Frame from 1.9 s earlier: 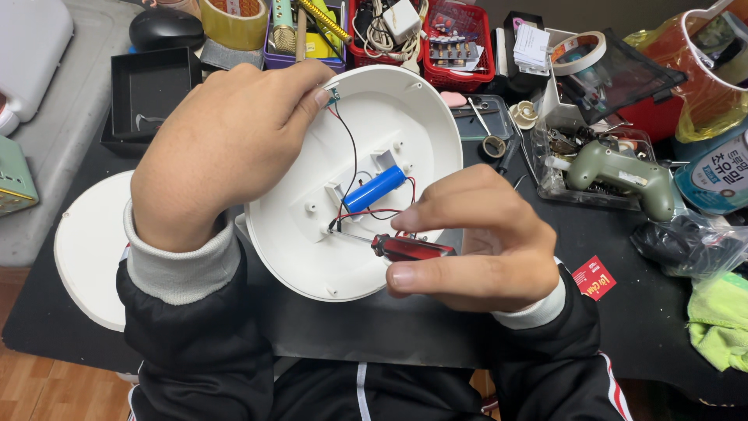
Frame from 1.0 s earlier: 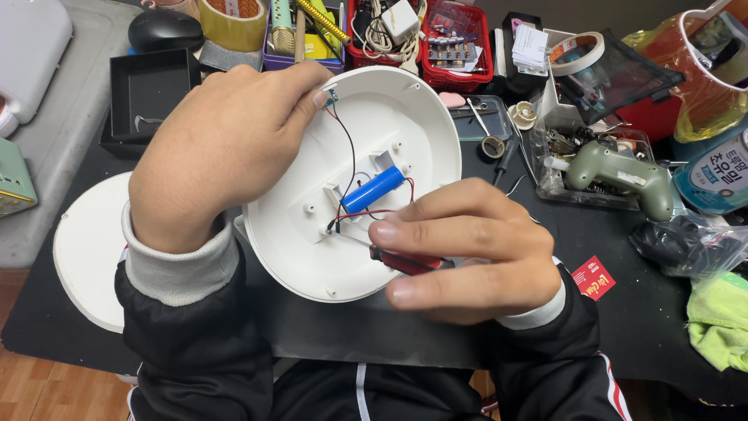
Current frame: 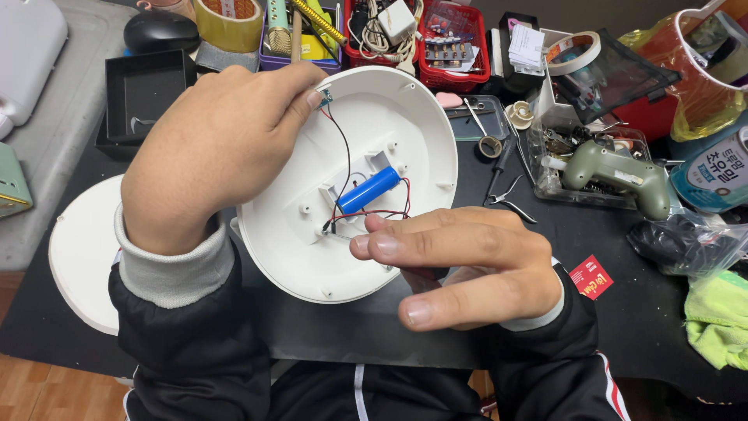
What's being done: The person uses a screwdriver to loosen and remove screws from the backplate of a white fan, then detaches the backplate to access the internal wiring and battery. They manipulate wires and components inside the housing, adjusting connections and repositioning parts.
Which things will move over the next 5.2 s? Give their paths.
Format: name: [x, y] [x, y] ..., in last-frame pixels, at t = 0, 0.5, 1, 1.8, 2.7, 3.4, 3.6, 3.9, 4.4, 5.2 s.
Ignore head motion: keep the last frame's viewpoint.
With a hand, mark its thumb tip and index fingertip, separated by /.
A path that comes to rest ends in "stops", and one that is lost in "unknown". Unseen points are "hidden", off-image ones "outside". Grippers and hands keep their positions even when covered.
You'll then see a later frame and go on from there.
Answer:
red and black screwdriver: [428, 271] [392, 250] [393, 253] [395, 253] [389, 258] [390, 255] [389, 252] [389, 254] stops
right hand: [394, 278]/[408, 309] [380, 267]/[394, 280] [396, 269]/[397, 276] [406, 280]/[400, 270] [386, 296]/[398, 291] [375, 276]/[409, 290] [417, 276]/[426, 278] [419, 276]/[417, 279] [414, 282]/[419, 284] [395, 295]/[418, 294]

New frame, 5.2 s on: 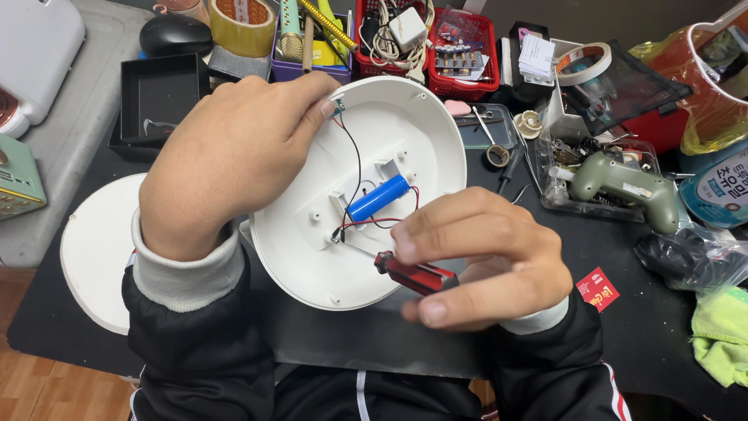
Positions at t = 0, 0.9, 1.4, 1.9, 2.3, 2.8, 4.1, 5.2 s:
red and black screwdriver: [402, 270] [412, 262] [417, 258] [414, 264] [431, 266] hidden hidden hidden
white oval fan base housing: [358, 193] [355, 192] [356, 192] [356, 192] [355, 192] [355, 192] [314, 206] [291, 177]
blue cylindrical battery: [379, 198] [377, 198] [376, 196] [377, 196] [377, 196] [377, 194] [334, 214] [315, 182]
left hand: [324, 105]/[324, 104] [321, 103]/[315, 109] [322, 102]/[313, 111] [323, 102]/[317, 108] [322, 103]/[314, 110] [322, 103]/[318, 109] [272, 117]/[282, 111] [230, 94]/[218, 108]
right hand: [403, 307]/[427, 308] [412, 275]/[434, 301] [452, 282]/[425, 296] [408, 288]/[445, 304] [444, 279]/[488, 316] [338, 253]/[349, 234] [431, 83]/[427, 81] [408, 135]/[406, 134]

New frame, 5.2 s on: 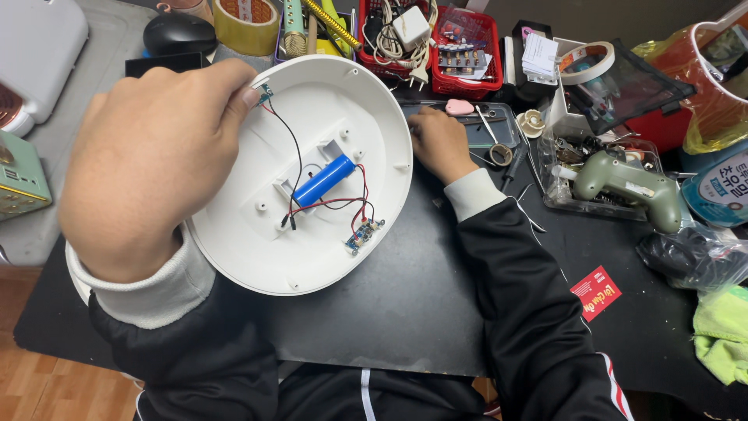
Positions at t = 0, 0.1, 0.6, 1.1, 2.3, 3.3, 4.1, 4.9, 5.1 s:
white oval fan base housing: [300, 175] [301, 175] [314, 175] [334, 177] [380, 128] [364, 135] [351, 144] [349, 151] [347, 151]
blue cylindrical battery: [324, 181] [324, 181] [339, 182] [358, 181] [401, 134] [395, 148] [433, 158] [427, 168] [426, 169]
left hand: [242, 93]/[229, 107] [242, 94]/[228, 107] [256, 88]/[256, 85] [284, 82]/[270, 98] [304, 107]/[261, 110] [365, 152]/[357, 154] [394, 155]/[401, 169] [377, 218]/[373, 239] [377, 221]/[370, 237]
right hand: [413, 134]/[410, 134] [413, 135]/[411, 135] [427, 104]/[418, 101] [429, 110]/[417, 97] [457, 80]/[440, 69] [465, 84]/[451, 74] [454, 92]/[445, 96] [451, 98]/[441, 97] [450, 98]/[447, 107]

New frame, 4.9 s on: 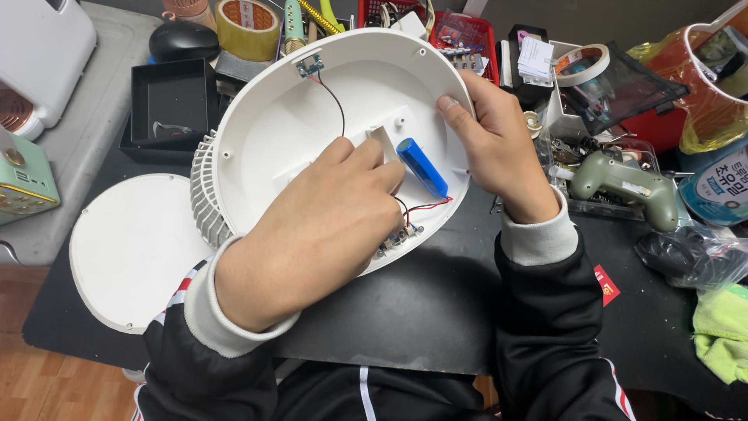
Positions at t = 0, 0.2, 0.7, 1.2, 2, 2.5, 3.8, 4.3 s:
white oval fan base housing: [346, 152] [344, 151] [350, 140] [350, 166] [412, 133] [576, 86] [504, 85] [412, 134]
white fan head with grille and bracket: [207, 191] [207, 191] [207, 191] [207, 191] [207, 191] [281, 185] [120, 152] [114, 198]
blue cylindrical battery: [422, 167] [421, 168] [427, 162] [423, 177] [487, 156] [624, 121] [566, 126] [479, 161]
left hand: [373, 216]/[369, 236] [373, 219]/[366, 235] [379, 209]/[370, 227] [349, 170]/[357, 197] [254, 47]/outside [392, 201]/[346, 117] [103, 163]/[106, 62] [119, 222]/[141, 158]
right hand: [444, 99]/[435, 99] [443, 100]/[440, 109] [453, 96]/[442, 92] [441, 107]/[438, 110] [519, 72]/[503, 55] [689, 38]/outside [640, 40]/[625, 32] [516, 91]/[501, 84]

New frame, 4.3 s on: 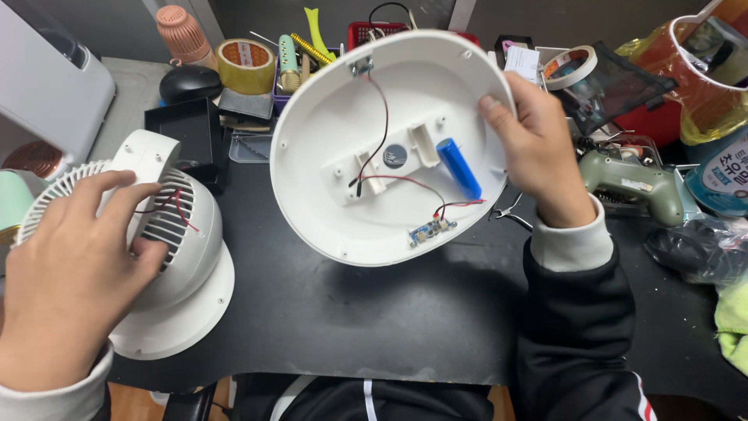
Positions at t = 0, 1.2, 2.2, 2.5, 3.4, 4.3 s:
white oval fan base housing: [394, 149] [387, 227] [381, 240] [382, 241] [382, 238] [415, 224]
blue cylindrical battery: [459, 168] [431, 233] [432, 258] [432, 257] [415, 249] [441, 241]
left hand: [132, 249]/[149, 190] [208, 244]/[218, 216] [431, 251]/[438, 237] [423, 262]/[423, 254] [401, 297]/[411, 288] [417, 282]/[403, 272]
right hand: [486, 100]/[473, 94] [447, 188]/[437, 166] [441, 212]/[437, 194] [441, 209]/[437, 192] [417, 290]/[423, 285] [428, 269]/[445, 276]

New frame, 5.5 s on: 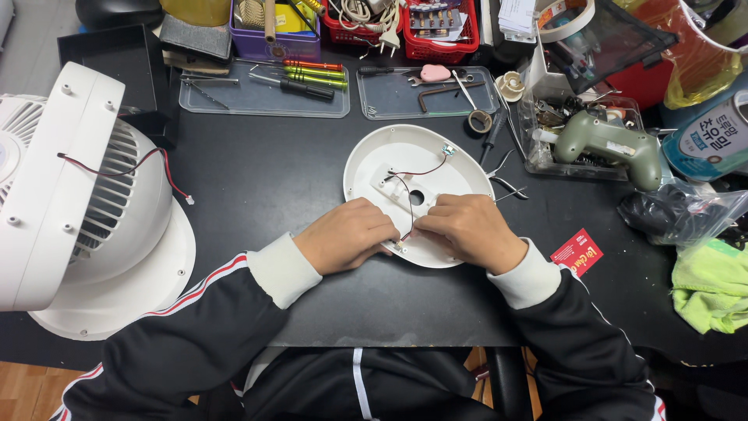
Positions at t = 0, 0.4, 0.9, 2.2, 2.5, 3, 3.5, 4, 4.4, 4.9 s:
white oval fan base housing: [418, 195] [419, 197] [419, 196] [421, 199] [421, 199] [421, 200] [411, 218] [408, 242] [400, 261] [386, 283]
blue cylindrical battery: hidden hidden hidden hidden hidden [414, 254] [379, 262] [366, 274] [351, 284] [326, 290]
left hand: [396, 249]/[394, 238] [393, 250]/[394, 238] [393, 250]/[393, 238] [388, 250]/[394, 238] [383, 248]/[392, 237] [350, 199]/[378, 192] [349, 208]/[364, 146] [366, 216]/[380, 174] [368, 223]/[384, 187] [365, 230]/[390, 206]
right hand: [421, 223]/[424, 230] [419, 221]/[419, 226] [423, 230]/[425, 232] [420, 227]/[418, 228] [415, 231]/[415, 229] [443, 223]/[431, 234] [439, 227]/[458, 225] [470, 232]/[460, 232] [459, 205]/[437, 218] [447, 204]/[421, 214]

